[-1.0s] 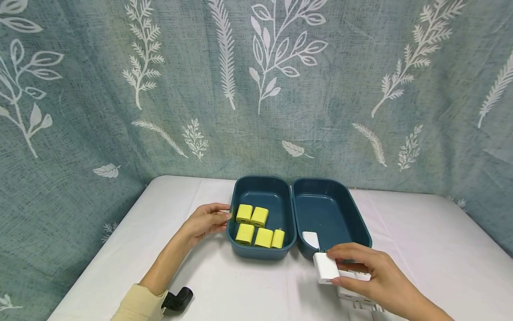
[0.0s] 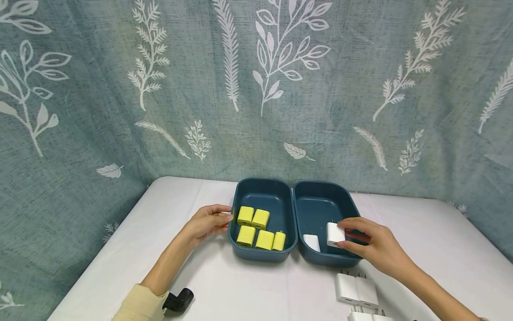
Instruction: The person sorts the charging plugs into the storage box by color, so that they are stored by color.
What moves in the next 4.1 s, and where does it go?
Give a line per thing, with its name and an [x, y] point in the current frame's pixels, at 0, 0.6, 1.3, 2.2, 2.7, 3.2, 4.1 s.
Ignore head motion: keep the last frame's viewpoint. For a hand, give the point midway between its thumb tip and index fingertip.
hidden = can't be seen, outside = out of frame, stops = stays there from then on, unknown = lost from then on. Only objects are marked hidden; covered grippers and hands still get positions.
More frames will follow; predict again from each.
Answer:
white charging plug: [336, 235] [330, 239] [330, 244] stops
right hand: [340, 233] [334, 237] [330, 233] [338, 236] [344, 256] [350, 273] [342, 284]

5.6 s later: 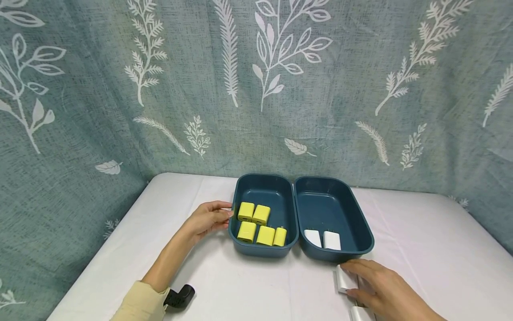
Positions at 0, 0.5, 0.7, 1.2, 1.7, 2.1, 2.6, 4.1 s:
white charging plug: [346, 280] [346, 280] [346, 279] [353, 267] [362, 244] [363, 234] [355, 232] [349, 242]
right hand: [345, 278] [343, 275] [345, 275] [357, 265] [365, 243] [366, 234] [355, 231] [357, 226]

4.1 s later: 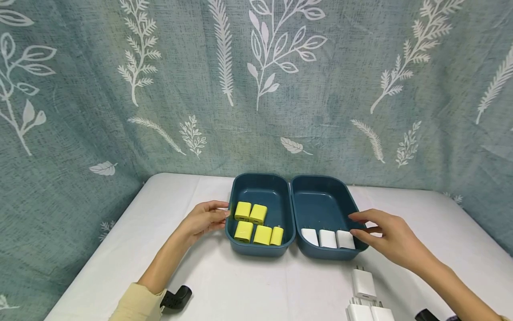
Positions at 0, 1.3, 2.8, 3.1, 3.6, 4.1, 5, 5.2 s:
white charging plug: [364, 284] [364, 284] [363, 282] [363, 283] [366, 279] [367, 272] [358, 250] [357, 244]
right hand: [353, 224] [362, 257] [361, 278] [361, 277] [364, 273] [366, 266] [360, 246] [359, 241]

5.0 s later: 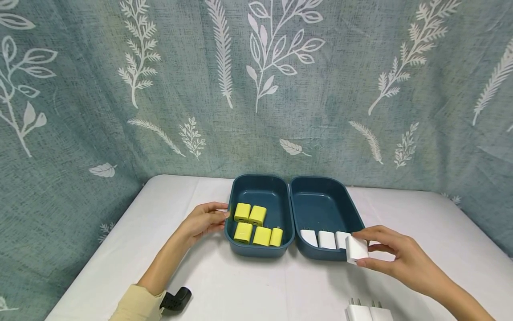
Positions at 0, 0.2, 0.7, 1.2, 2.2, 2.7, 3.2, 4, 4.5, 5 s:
white charging plug: [357, 250] [356, 244] [351, 234] [344, 228] [319, 215] [310, 214] [306, 215] [302, 219] stops
right hand: [358, 246] [358, 242] [354, 231] [346, 224] [321, 212] [312, 210] [308, 212] [306, 214] [309, 216] [318, 221]

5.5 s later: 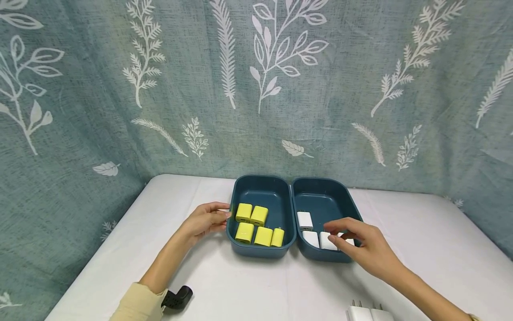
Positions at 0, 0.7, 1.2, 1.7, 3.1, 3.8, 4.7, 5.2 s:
white charging plug: [360, 314] [360, 314] [360, 314] [360, 314] [358, 308] [351, 297] [351, 276] [350, 258]
right hand: [331, 232] [339, 264] [345, 284] [355, 305] [358, 305] [350, 291] [353, 273] [354, 254]

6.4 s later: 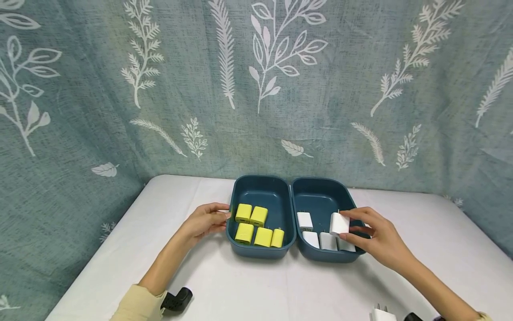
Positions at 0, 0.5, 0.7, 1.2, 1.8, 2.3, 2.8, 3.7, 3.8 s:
white charging plug: [340, 224] [331, 215] [327, 214] [322, 216] [319, 220] stops
right hand: [343, 222] [333, 213] [330, 212] [324, 213] [320, 216] [326, 219] [339, 223] [360, 243] [361, 247]

